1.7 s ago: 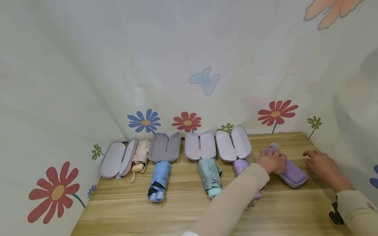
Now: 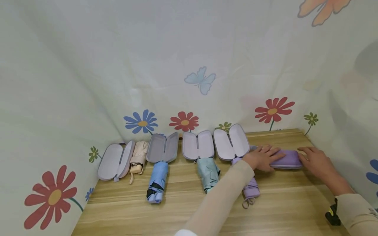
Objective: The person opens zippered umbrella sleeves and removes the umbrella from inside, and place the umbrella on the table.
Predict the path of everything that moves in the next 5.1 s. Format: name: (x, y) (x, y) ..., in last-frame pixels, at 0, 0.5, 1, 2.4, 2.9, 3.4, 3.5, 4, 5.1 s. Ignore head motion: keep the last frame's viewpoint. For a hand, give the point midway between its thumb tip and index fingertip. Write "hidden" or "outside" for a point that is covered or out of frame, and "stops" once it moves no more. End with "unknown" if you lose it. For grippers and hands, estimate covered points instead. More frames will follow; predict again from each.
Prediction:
purple zippered umbrella case: (279, 159) (277, 157) (281, 158) (270, 154) (269, 154) (274, 152) stops
left hand: (275, 160) (274, 159) (278, 163) (267, 156) (257, 161) (268, 160) (266, 158) stops
right hand: (291, 151) (291, 150) (292, 149) (290, 149) (291, 149) (289, 148) (288, 147) (283, 145) (277, 145)

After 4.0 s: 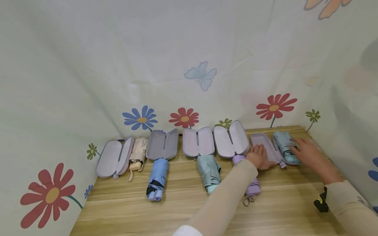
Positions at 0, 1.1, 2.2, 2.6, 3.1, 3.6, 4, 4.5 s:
purple zippered umbrella case: (274, 149) (275, 149) (274, 148) (272, 145) (273, 139) stops
light teal folded umbrella: (287, 147) (287, 147) (286, 146) (294, 144) (295, 177) stops
right hand: (284, 142) (278, 142) (279, 140) (286, 140) (284, 169) (281, 170) (288, 161) unknown

